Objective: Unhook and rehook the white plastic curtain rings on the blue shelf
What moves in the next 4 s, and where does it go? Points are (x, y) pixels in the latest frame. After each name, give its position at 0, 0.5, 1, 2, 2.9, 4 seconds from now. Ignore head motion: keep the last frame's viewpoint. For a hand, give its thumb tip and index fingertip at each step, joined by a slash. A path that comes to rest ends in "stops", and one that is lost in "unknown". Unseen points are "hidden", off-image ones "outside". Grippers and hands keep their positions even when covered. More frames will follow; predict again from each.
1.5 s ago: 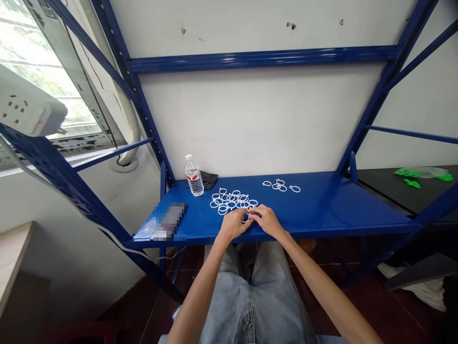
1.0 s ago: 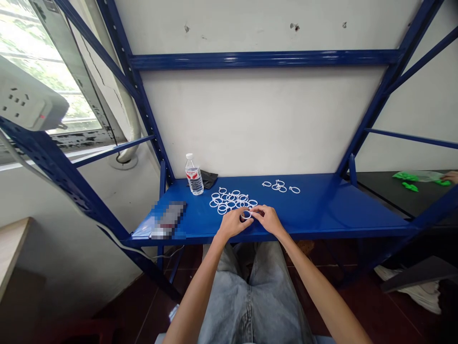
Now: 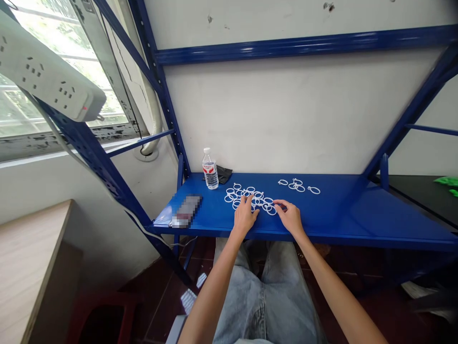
white plastic curtain ring: (314, 190) (313, 190) (283, 200) (270, 210) (270, 210) hidden
white plastic curtain ring: (300, 188) (300, 188) (300, 188) (300, 188) (301, 191) (267, 211)
left hand: (257, 209)/(254, 195) (258, 210)/(257, 202) (261, 210)/(259, 202) (263, 212)/(263, 214) (254, 206)/(250, 198) (263, 210)/(263, 213)
right hand: (276, 205)/(272, 203) (306, 195)/(305, 192) (284, 200)/(281, 200) (267, 217)/(266, 207) (301, 195)/(303, 194) (271, 214)/(272, 219)

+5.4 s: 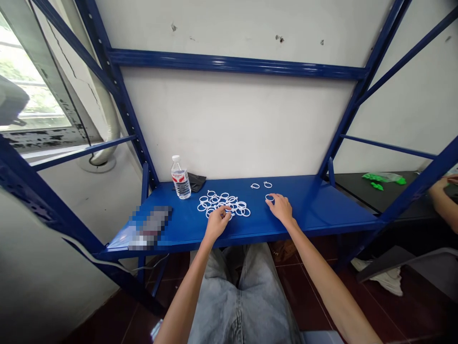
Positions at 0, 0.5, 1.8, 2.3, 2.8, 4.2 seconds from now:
white plastic curtain ring: (270, 198) (249, 209) (241, 215) (241, 214) hidden hidden
white plastic curtain ring: (255, 185) (255, 185) (255, 185) (255, 185) (255, 186) (251, 197)
left hand: (231, 212)/(232, 211) (231, 213)/(233, 211) (236, 216)/(238, 215) (237, 216)/(238, 219) stops
right hand: (267, 200)/(269, 196) (257, 205)/(253, 208) (238, 217)/(237, 211) (239, 217)/(236, 214) (254, 192)/(252, 185) (248, 198)/(247, 194)

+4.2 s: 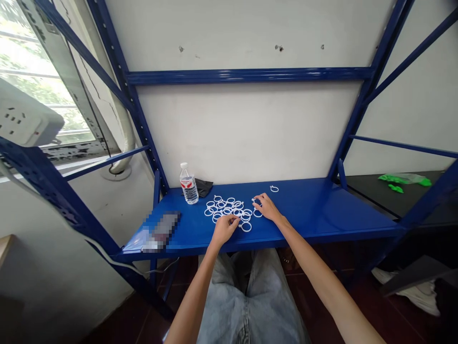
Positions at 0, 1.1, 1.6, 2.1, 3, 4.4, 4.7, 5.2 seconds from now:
white plastic curtain ring: (274, 189) (275, 190) (270, 195) (271, 196) (271, 193) (272, 194) (271, 197) (265, 201)
right hand: (254, 202)/(253, 198) (264, 192)/(266, 187) (269, 197)/(269, 193) (268, 197)/(268, 195) (270, 195)/(267, 191) (268, 193)/(266, 194) (268, 195)/(267, 196) (266, 195)/(264, 195)

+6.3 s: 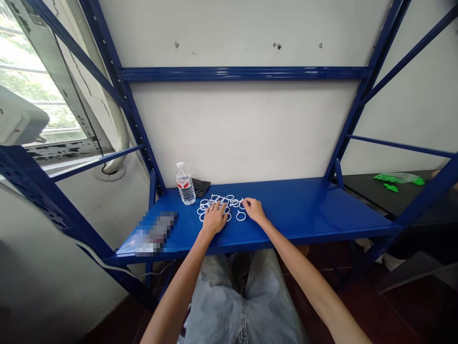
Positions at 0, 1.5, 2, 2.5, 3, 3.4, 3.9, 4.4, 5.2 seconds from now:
white plastic curtain ring: (243, 204) (255, 208) (258, 208) (269, 199) (275, 198) stops
white plastic curtain ring: hidden hidden hidden hidden (250, 210) (250, 208) (250, 208) (261, 200) (266, 199)
left hand: (226, 212)/(227, 203) (248, 211)/(251, 214) (253, 210)/(252, 211) (242, 210)/(246, 206) (248, 213)/(250, 211) (247, 211)/(249, 213) (245, 210)/(248, 211) (248, 209)/(247, 206) (239, 213)/(242, 208)
right hand: (244, 201)/(240, 204) (254, 209)/(249, 213) (257, 205)/(251, 208) (265, 204)/(266, 195) (252, 210)/(248, 210) (253, 209)/(250, 213) (253, 207)/(249, 212) (259, 200)/(257, 200) (248, 213)/(244, 209)

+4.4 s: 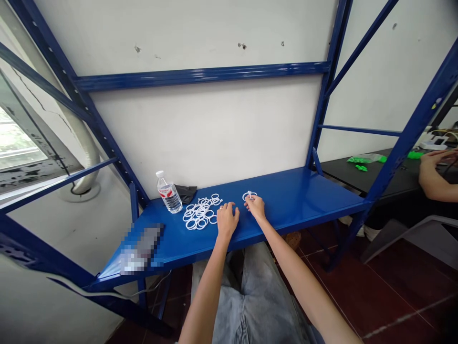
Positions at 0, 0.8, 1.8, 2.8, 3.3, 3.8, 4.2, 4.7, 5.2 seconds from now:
white plastic curtain ring: hidden (231, 210) (235, 207) (243, 198) (252, 195) (250, 199) stops
left hand: (235, 208)/(235, 205) (228, 212)/(230, 207) (235, 211)/(235, 205) (233, 208)/(230, 203) (228, 214)/(233, 206) (229, 207)/(233, 203) (232, 207)/(235, 206) (232, 210)/(234, 209) (233, 211)/(237, 206)
right hand: (246, 197)/(244, 197) (236, 211)/(232, 208) (238, 208)/(236, 211) (244, 198)/(241, 201) (250, 201)/(248, 192) (240, 205)/(236, 201) (235, 209)/(234, 212) (237, 208)/(233, 201) (240, 210)/(233, 209)

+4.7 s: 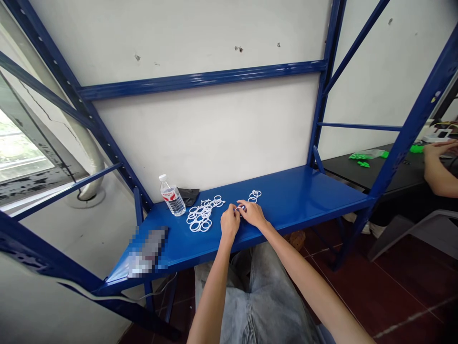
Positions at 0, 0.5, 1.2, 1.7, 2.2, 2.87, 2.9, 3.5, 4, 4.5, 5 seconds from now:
white plastic curtain ring: (239, 207) (239, 208) (238, 208) (239, 210) (244, 199) (247, 204) (247, 204) (247, 204) (247, 204) (247, 204) hidden
white plastic curtain ring: hidden hidden hidden hidden hidden (227, 205) (227, 205) (234, 209) (239, 208) (258, 196) (261, 199)
left hand: (235, 211)/(237, 210) (236, 212)/(240, 207) (233, 210)/(237, 208) (235, 211)/(238, 208) (234, 205)/(223, 204) (228, 212)/(233, 204) (228, 212)/(233, 203) (235, 211)/(237, 206) (236, 208)/(238, 205) (232, 214)/(235, 206) (229, 211)/(233, 205)
right hand: (240, 209)/(236, 202) (243, 211)/(235, 210) (238, 208)/(239, 213) (243, 207)/(238, 214) (246, 200)/(245, 202) (249, 202)/(244, 197) (247, 203)/(241, 199) (237, 209)/(237, 211) (242, 210)/(240, 208) (253, 201)/(253, 194) (237, 217)/(232, 213)

